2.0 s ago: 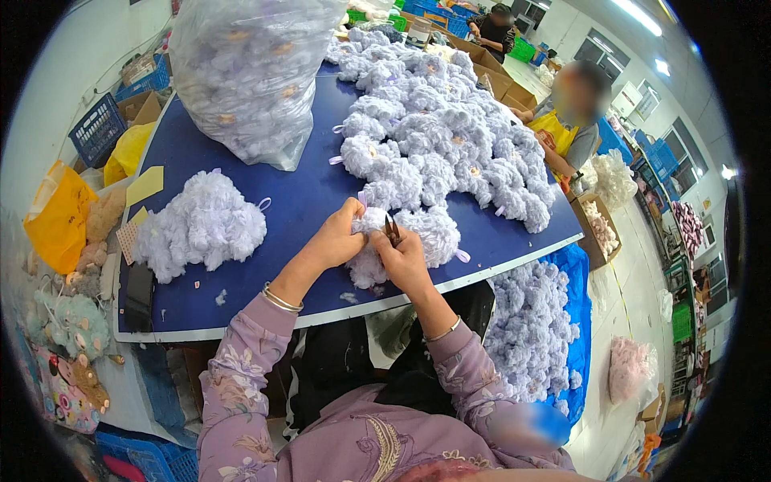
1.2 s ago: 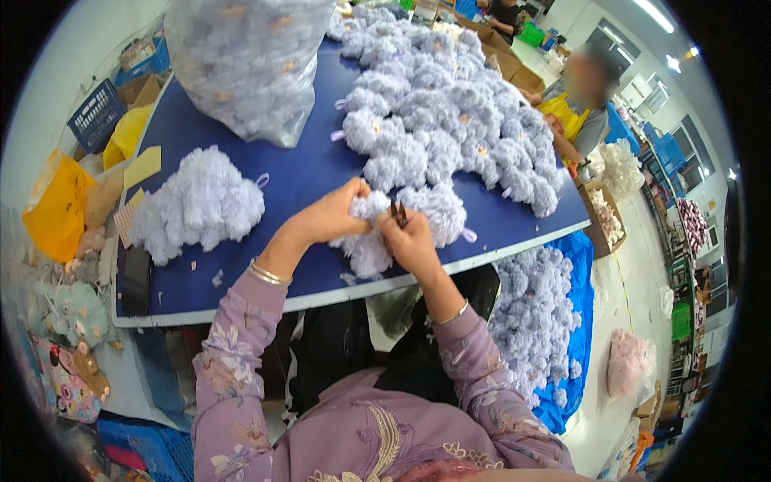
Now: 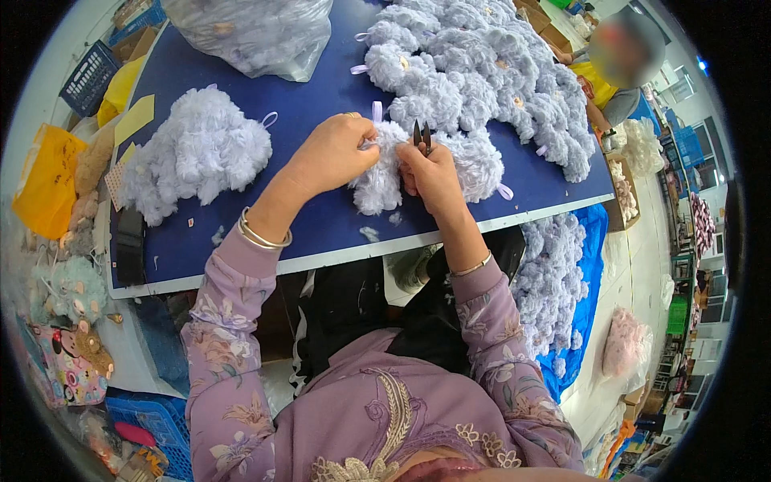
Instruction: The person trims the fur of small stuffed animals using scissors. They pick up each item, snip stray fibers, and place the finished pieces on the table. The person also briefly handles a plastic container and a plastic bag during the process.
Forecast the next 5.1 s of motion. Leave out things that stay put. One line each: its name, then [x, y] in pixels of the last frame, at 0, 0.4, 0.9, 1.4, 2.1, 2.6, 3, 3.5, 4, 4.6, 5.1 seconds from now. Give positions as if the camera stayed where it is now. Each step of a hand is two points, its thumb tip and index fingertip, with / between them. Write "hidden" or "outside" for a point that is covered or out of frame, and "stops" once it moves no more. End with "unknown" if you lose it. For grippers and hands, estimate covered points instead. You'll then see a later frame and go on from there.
small black thread snips: [422, 139] [427, 138] [408, 165] [414, 166] [418, 164] [420, 162] [423, 168] [415, 174] [418, 180] [416, 186] [417, 191]
fluffy lavender plush doll: [379, 169] [390, 168] [397, 167] [400, 173] [410, 189] [400, 177] [399, 177] [394, 175] [398, 175] [393, 180] [392, 186]
left hand: [376, 149]/[367, 140] [384, 149]/[373, 152] [390, 149]/[379, 153] [397, 154]/[384, 158] [407, 162]/[394, 163] [401, 145]/[391, 149] [400, 143]/[389, 149] [400, 140]/[382, 146] [391, 140]/[396, 142] [388, 143]/[397, 147] [392, 147]/[388, 163]
right hand: [398, 148]/[408, 162] [425, 129]/[415, 149] [409, 174]/[423, 180] [415, 175]/[429, 180] [422, 174]/[429, 173] [408, 167]/[415, 177] [410, 172]/[412, 177] [401, 175]/[409, 179] [401, 182]/[409, 180] [400, 191]/[409, 187] [401, 195]/[410, 189]

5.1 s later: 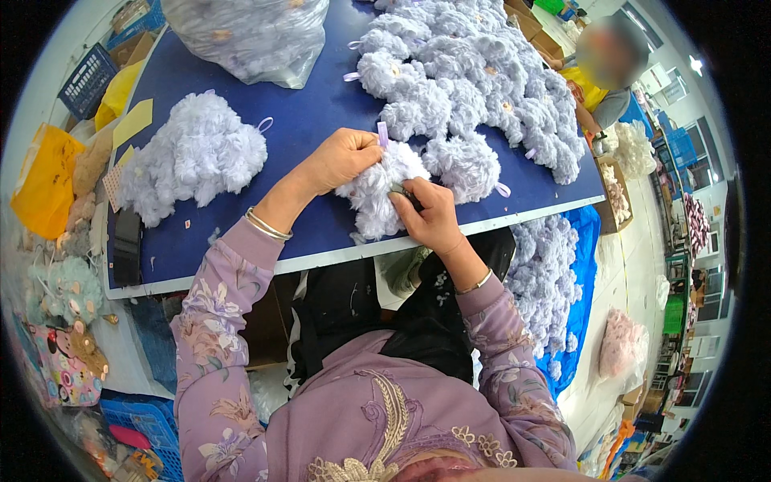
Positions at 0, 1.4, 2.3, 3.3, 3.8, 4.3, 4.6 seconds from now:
small black thread snips: [407, 194] [428, 182] [416, 164] [478, 178] [528, 202] [518, 184] [495, 183]
fluffy lavender plush doll: [383, 189] [385, 176] [387, 179] [247, 132] [143, 170] [147, 161] [147, 161]
left hand: [383, 151]/[379, 168] [376, 133]/[379, 149] [384, 140]/[380, 155] [245, 75]/[245, 85] [130, 110]/[126, 116] [425, 155]/[425, 146] [449, 208]/[471, 166]
right hand: [392, 198]/[400, 192] [408, 183]/[417, 176] [398, 171]/[404, 169] [473, 175]/[443, 172] [537, 182]/[521, 176] [503, 178]/[500, 177] [479, 179]/[481, 181]

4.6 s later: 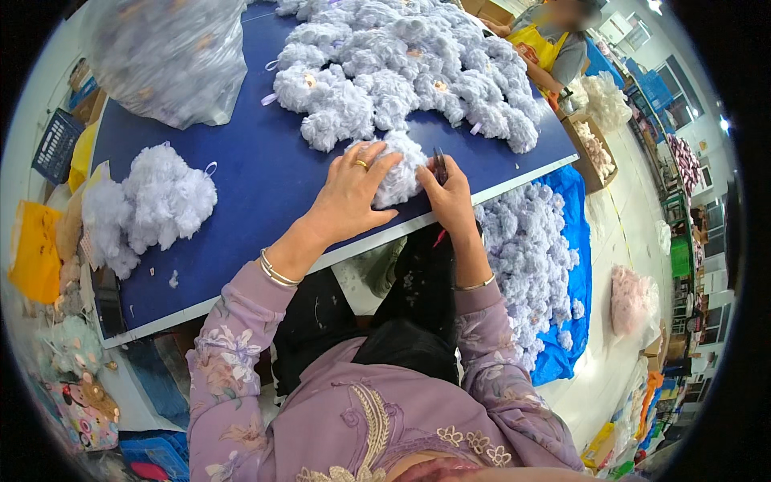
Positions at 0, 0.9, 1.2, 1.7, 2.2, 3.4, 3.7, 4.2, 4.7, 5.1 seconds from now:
small black thread snips: [440, 169] [435, 182] [444, 175] hidden hidden [424, 157] [447, 165] [480, 178] [443, 155] [440, 153]
fluffy lavender plush doll: [394, 169] [392, 185] [395, 186] [371, 173] [360, 177] [384, 178] [417, 174] hidden hidden hidden
fluffy lavender plush doll: [337, 117] [337, 117] [337, 117] [337, 117] [337, 117] [337, 117] [337, 117] [356, 125] [397, 166] [392, 180]
left hand: [391, 206]/[401, 158] [381, 217]/[406, 188] [385, 210]/[394, 177] [359, 154]/[359, 151] [346, 144]/[343, 151] [392, 208]/[398, 189] [377, 177]/[378, 169] [346, 147]/[331, 116] [382, 182]/[394, 189] [395, 205]/[403, 187]
right hand: [419, 169]/[425, 170] [411, 184]/[419, 192] [419, 179]/[421, 179] [374, 179]/[381, 148] [359, 181]/[369, 154] [400, 157]/[391, 155] [443, 155]/[426, 156] [488, 156]/[470, 163] [421, 159]/[413, 148] [406, 147]/[390, 157]

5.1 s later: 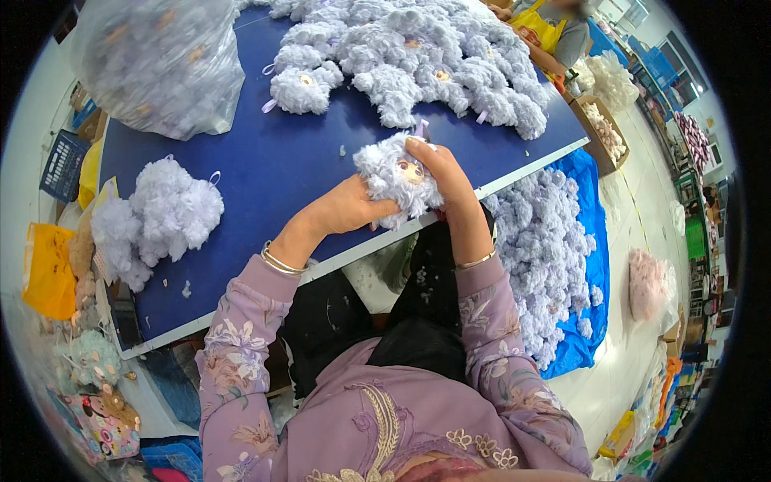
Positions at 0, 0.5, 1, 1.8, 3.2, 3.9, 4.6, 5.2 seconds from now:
small black thread snips: [446, 146] [443, 143] [451, 147] hidden hidden [433, 111] [420, 153] [431, 141]
fluffy lavender plush doll: [399, 177] [403, 173] [404, 167] [406, 156] [377, 174] [625, 255] hidden hidden
fluffy lavender plush doll: [389, 93] [389, 93] [389, 93] [389, 93] [389, 93] [389, 93] [362, 130] [385, 165]
left hand: [403, 203]/[410, 183] [401, 202]/[406, 194] [398, 197]/[403, 186] [395, 186]/[398, 182] [351, 132]/[351, 157] [331, 116]/[343, 141] [368, 135]/[367, 127] [394, 167]/[391, 152]
right hand: [410, 142]/[395, 154] [427, 143]/[406, 146] [430, 152]/[416, 140] [419, 161]/[412, 140] [375, 178]/[369, 159] [407, 113]/[427, 110] [400, 156]/[395, 161] [405, 145]/[404, 145]

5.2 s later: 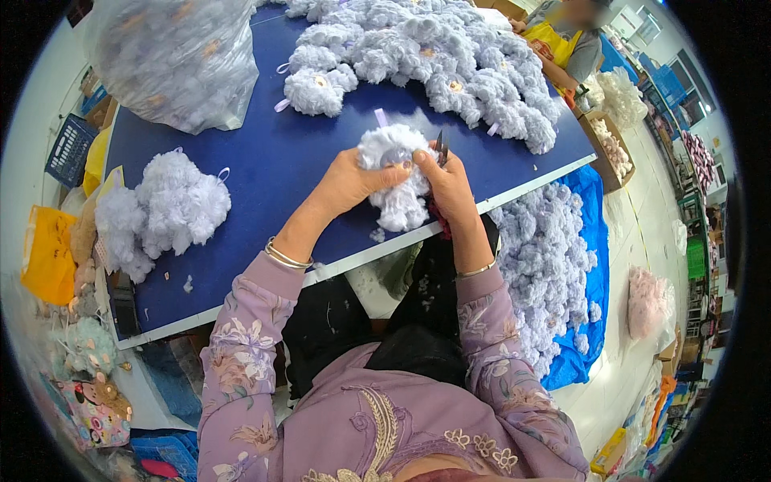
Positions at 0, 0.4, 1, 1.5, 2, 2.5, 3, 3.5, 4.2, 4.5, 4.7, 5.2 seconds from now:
small black thread snips: [441, 151] [448, 151] [448, 149] [453, 144] [453, 147] [453, 150] [454, 152] [417, 160] [418, 171] [418, 171] [421, 178] [417, 130]
fluffy lavender plush doll: [395, 172] [395, 159] [413, 184] [417, 173] [422, 157] [561, 133] hidden hidden hidden hidden hidden hidden
fluffy lavender plush doll: [317, 89] [317, 89] [317, 89] [317, 89] [317, 89] [317, 89] [369, 128] [378, 164] [380, 156] [385, 145] [364, 132] [381, 169]
left hand: [403, 175]/[401, 160] [401, 172]/[403, 159] [410, 213]/[412, 201] [413, 201]/[416, 176] [410, 181]/[410, 169] [361, 126]/[361, 111] [353, 147]/[348, 117] [372, 151]/[361, 133] [352, 131]/[381, 135] [372, 150]/[382, 136] [352, 136]/[362, 123] [376, 162]/[385, 154]
right hand: [415, 153]/[415, 153] [421, 153]/[421, 151] [417, 167]/[417, 158] [429, 159]/[418, 152] [455, 141]/[427, 136] [563, 150]/[522, 113] [433, 148]/[423, 146] [389, 177]/[383, 171] [386, 181]/[383, 172] [388, 171]/[385, 176] [397, 171]/[396, 187] [381, 162]/[388, 142]

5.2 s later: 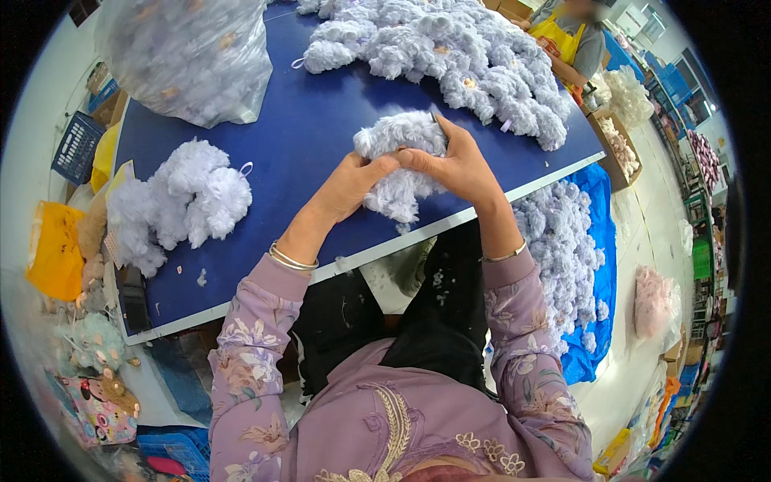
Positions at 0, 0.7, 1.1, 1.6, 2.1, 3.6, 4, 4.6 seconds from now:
small black thread snips: [437, 124] [438, 130] [422, 135] [402, 142] [420, 145] [448, 141] [451, 144] hidden
fluffy lavender plush doll: [401, 163] [395, 146] [383, 143] [380, 151] [392, 153] [396, 151] [405, 147] [416, 158]
left hand: [396, 156]/[404, 148] [408, 170]/[410, 169] [410, 174]/[407, 165] [414, 182]/[408, 165] [416, 187]/[406, 166] [399, 150]/[406, 143] [408, 164]/[406, 145] [419, 187]/[419, 179]
right hand: [403, 155]/[408, 136] [412, 134]/[415, 126] [385, 151]/[409, 125] [380, 160]/[408, 145] [393, 158]/[403, 142] [418, 146]/[418, 140] stops

